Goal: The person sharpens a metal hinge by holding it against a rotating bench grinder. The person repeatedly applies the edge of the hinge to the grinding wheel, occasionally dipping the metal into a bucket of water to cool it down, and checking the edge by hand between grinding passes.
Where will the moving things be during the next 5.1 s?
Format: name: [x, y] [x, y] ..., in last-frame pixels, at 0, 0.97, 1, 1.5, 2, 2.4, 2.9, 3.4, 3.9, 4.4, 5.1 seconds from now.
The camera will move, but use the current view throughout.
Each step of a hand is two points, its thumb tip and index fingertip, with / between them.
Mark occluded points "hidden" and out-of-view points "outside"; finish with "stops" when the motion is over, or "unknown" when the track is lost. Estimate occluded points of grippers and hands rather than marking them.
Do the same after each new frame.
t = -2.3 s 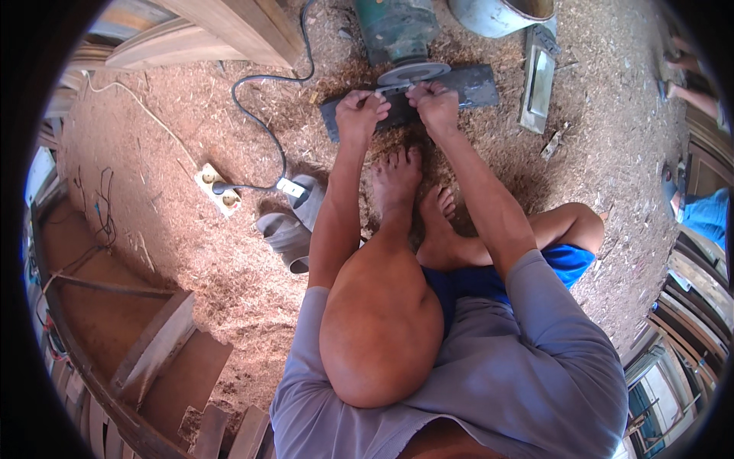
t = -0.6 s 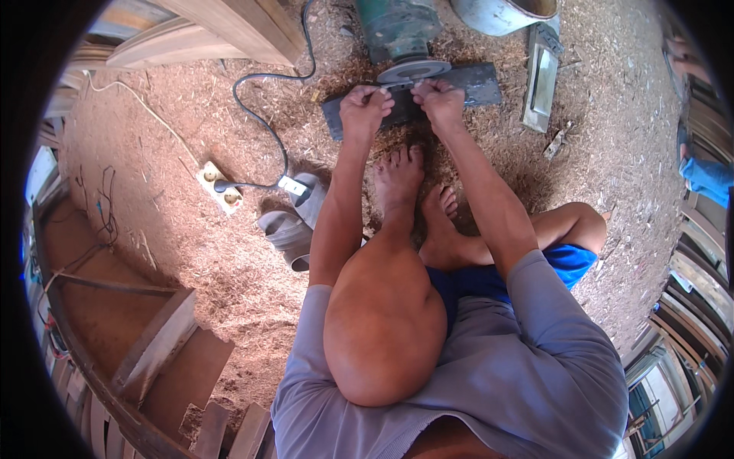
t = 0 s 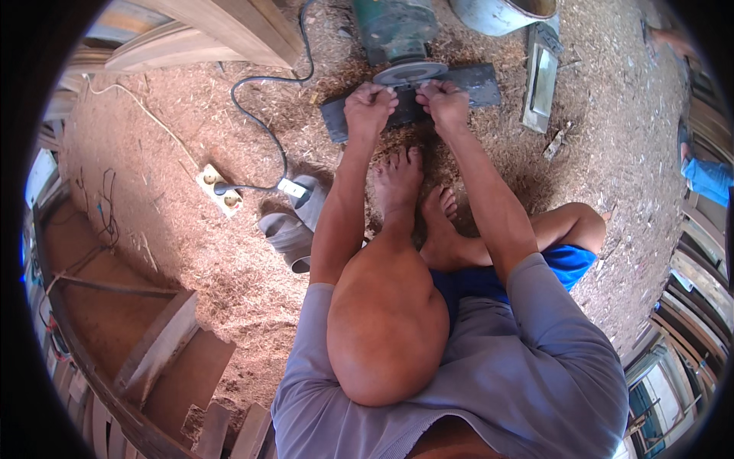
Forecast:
flat slotted metal hinge plate: [406, 83] [419, 131] [421, 131] [430, 138] [411, 156] [408, 161] [407, 157] [410, 149] [407, 152] [408, 155] [412, 167]
left hand: [390, 89]/[390, 91] [393, 116]/[403, 103] [397, 117]/[407, 103] [415, 120]/[422, 107] [378, 142]/[418, 135] [383, 143]/[409, 139] [377, 147]/[418, 126] [405, 168]/[430, 152] [399, 166]/[426, 158] [398, 165]/[428, 151] [386, 145]/[396, 128]
right hand: [424, 83]/[423, 84] [438, 138]/[433, 134] [440, 138]/[435, 134] [442, 149]/[440, 147] [432, 168]/[427, 164] [428, 172]/[422, 168] [426, 170]/[423, 169] [424, 165]/[417, 165] [421, 167]/[416, 166] [422, 168]/[418, 169] [429, 186]/[424, 179]

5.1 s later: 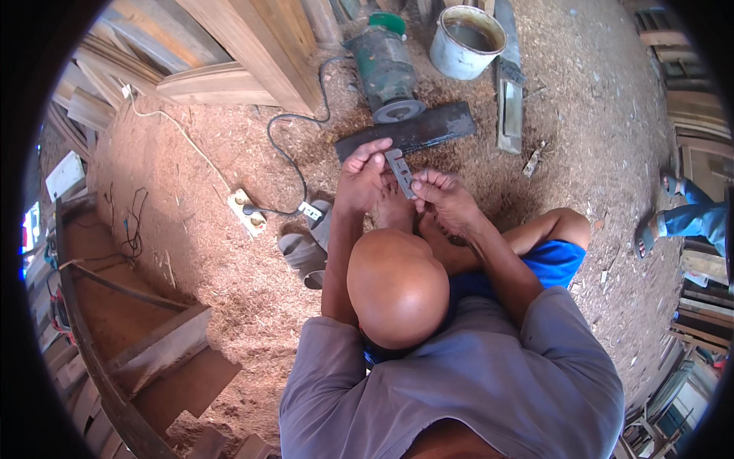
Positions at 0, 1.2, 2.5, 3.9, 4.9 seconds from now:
flat slotted metal hinge plate: [400, 173] [399, 165] [397, 170] [442, 118] [418, 83]
left hand: [380, 157]/[387, 145] [391, 159]/[393, 158] [386, 159]/[387, 151] [376, 163]/[376, 151] [344, 199]/[342, 187]
right hand: [414, 187]/[411, 183] [412, 172]/[409, 164] [414, 177]/[411, 173] [447, 129]/[443, 121] [468, 35]/[472, 36]

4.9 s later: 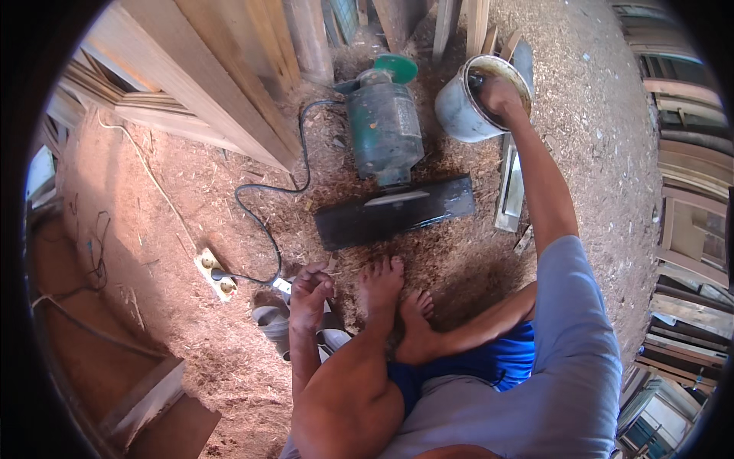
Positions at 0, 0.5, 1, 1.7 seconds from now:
flat slotted metal hinge plate: [434, 177] [422, 151] [418, 230] [423, 241]
left hand: [326, 283]/[324, 266] [337, 259]/[335, 246] [409, 230]/[407, 216] [414, 278]/[418, 255]
right hand: [485, 87]/[488, 87] [430, 164]/[430, 156] [422, 236]/[419, 233] [427, 254]/[423, 254]

